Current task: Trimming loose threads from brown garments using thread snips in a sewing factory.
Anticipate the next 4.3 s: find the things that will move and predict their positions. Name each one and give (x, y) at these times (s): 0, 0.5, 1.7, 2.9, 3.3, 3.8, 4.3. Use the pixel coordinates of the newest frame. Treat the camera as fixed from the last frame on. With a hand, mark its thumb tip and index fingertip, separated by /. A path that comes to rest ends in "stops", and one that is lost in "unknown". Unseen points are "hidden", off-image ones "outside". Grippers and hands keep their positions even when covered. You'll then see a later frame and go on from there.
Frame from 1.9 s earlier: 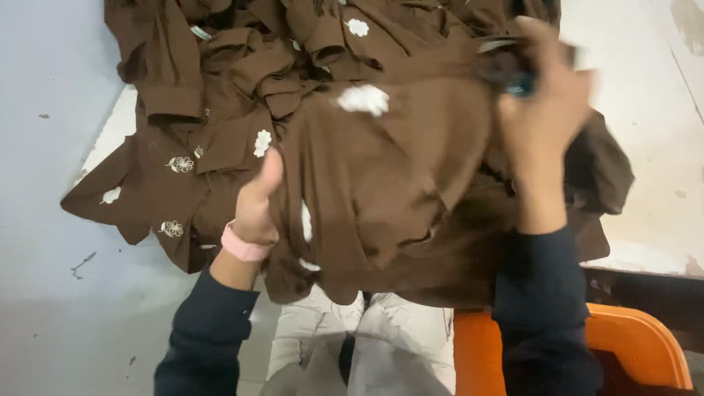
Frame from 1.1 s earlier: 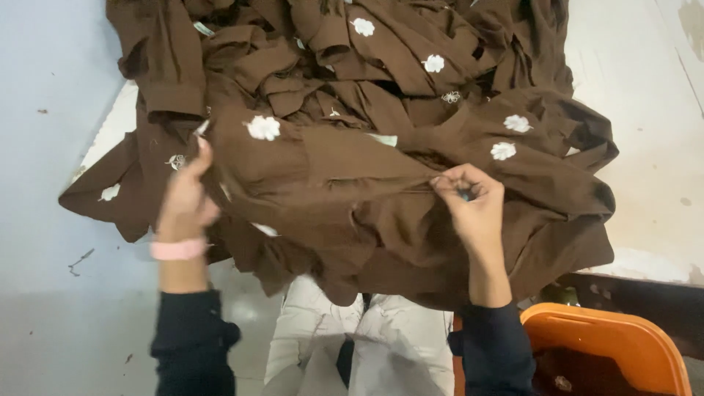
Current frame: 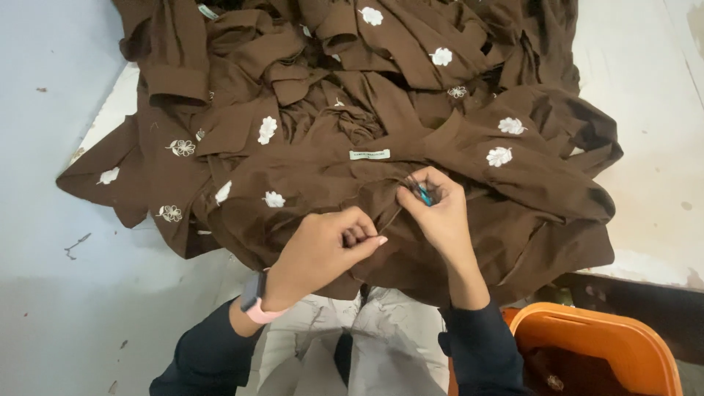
brown shirt with white flowers: (407, 220) (398, 207) (399, 214) (402, 209) (407, 209) (408, 208) (405, 214)
teal and black thread snips: (421, 192) (397, 231) (371, 242) (404, 233) (380, 244) (379, 249) (394, 287)
left hand: (376, 241)/(372, 239) (349, 222)/(343, 234) (332, 219)/(336, 229) (345, 262)/(350, 262) (339, 253)/(352, 252) (342, 253)/(356, 254) (325, 266)/(339, 267)
right hand: (397, 191)/(404, 187) (382, 240)/(403, 232) (351, 260)/(368, 232) (392, 239)/(386, 221) (378, 250)/(379, 240) (370, 252)/(373, 243) (368, 275)/(383, 270)

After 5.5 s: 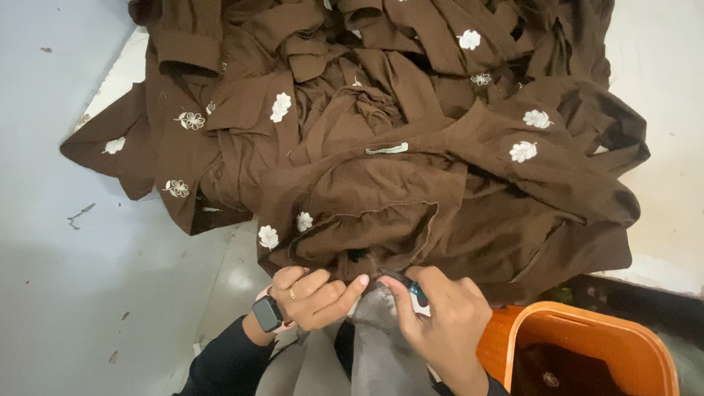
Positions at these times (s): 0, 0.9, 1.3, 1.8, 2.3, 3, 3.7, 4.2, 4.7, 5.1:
brown shirt with white flowers: (435, 215) (431, 219) (437, 224) (430, 227) (411, 210) (449, 237) (464, 232) (446, 233) (453, 236) (454, 239)
teal and black thread snips: (411, 287) (493, 152) (486, 177) (536, 169) (616, 151) (499, 209) (462, 224) (483, 213) (455, 230) (436, 229)
left hand: (360, 281)/(364, 279) (326, 196)/(313, 186) (344, 208)/(329, 198) (282, 232)/(280, 225) (173, 141)/(161, 138) (451, 219)/(395, 213) (410, 212)/(394, 239) (410, 200)/(381, 203) (407, 198)/(410, 184) (411, 203)/(417, 183)
right hand: (386, 275)/(408, 285) (463, 145)/(467, 152) (458, 170)/(462, 157) (497, 155)/(508, 148) (575, 133)/(582, 134) (461, 200)/(464, 199) (455, 219)/(453, 218) (448, 200)/(458, 199) (439, 230)/(463, 215) (441, 231)/(452, 225)

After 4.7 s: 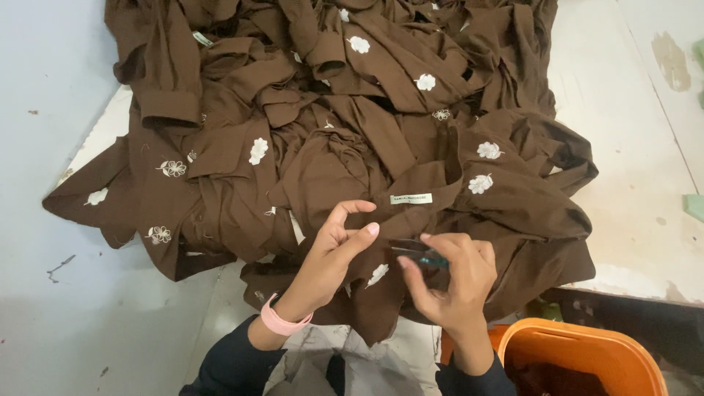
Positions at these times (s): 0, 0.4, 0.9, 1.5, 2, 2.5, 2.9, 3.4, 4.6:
brown shirt with white flowers: (418, 259) (419, 261) (419, 263) (419, 261) (420, 263) (414, 263) (381, 247) (381, 240) (401, 253)
teal and black thread snips: (419, 253) (402, 253) (445, 248) (427, 246) (406, 253) (442, 235) (528, 183) (513, 187) (405, 229)
left hand: (372, 227)/(376, 214) (376, 231)/(382, 212) (391, 256)/(392, 233) (383, 267)/(366, 251) (386, 265)/(375, 253) (356, 275)/(350, 253) (185, 232)/(183, 221) (269, 174)/(262, 148) (396, 242)/(366, 230)
right hand: (405, 254)/(424, 238) (406, 255)/(415, 248) (410, 248)/(418, 237) (418, 245)/(428, 230) (412, 253)/(417, 247) (440, 237)/(422, 224) (520, 168)/(512, 168) (496, 180)/(493, 177) (414, 231)/(415, 224)

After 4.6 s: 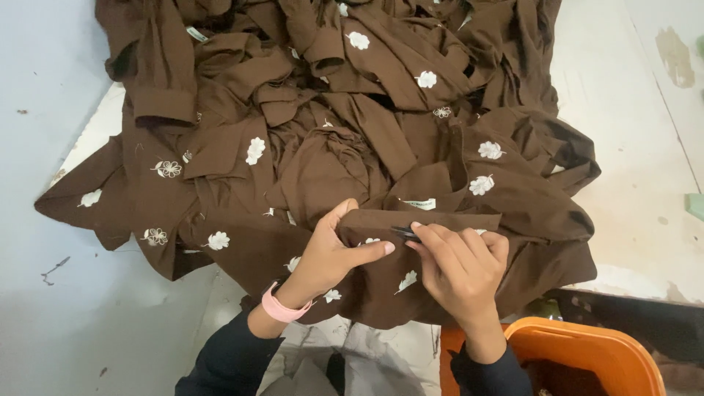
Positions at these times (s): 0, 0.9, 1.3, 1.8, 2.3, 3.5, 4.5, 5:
brown shirt with white flowers: (401, 259) (396, 267) (397, 269) (405, 254) (397, 241) (428, 246) (423, 249) (415, 248)
teal and black thread snips: (406, 233) (389, 243) (391, 246) (482, 213) (519, 191) (406, 251) (420, 257) (410, 235)
left hand: (397, 248)/(366, 235) (390, 252)/(372, 241) (395, 254)/(378, 243) (286, 226)/(279, 226) (220, 179)/(212, 180) (383, 239)/(353, 239) (385, 243)/(353, 235) (378, 243)/(351, 231)
right hand: (415, 236)/(416, 228) (415, 242)/(405, 239) (422, 245)/(405, 240) (477, 211)/(472, 203) (520, 199)/(512, 186) (381, 224)/(379, 226) (406, 226)/(393, 228) (408, 234)/(412, 225)

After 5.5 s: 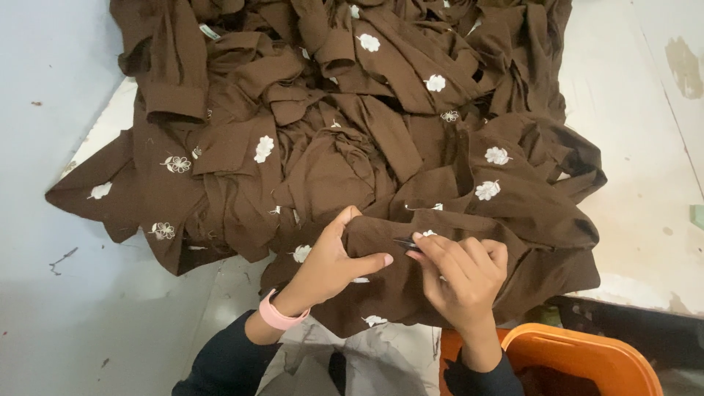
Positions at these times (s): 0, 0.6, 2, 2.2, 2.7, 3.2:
teal and black thread snips: (408, 244) (437, 248) (376, 249) (375, 254) (392, 259) (385, 268)
left hand: (389, 255)/(366, 240) (380, 279)/(358, 261) (354, 260)/(340, 222) (357, 261)/(341, 223) (336, 257)/(340, 257) (344, 259)/(347, 263)
right hand: (416, 243)/(418, 237) (403, 244)/(406, 240) (379, 248)/(373, 249) (375, 254)/(373, 247) (385, 264)/(387, 252) (378, 270)/(378, 261)

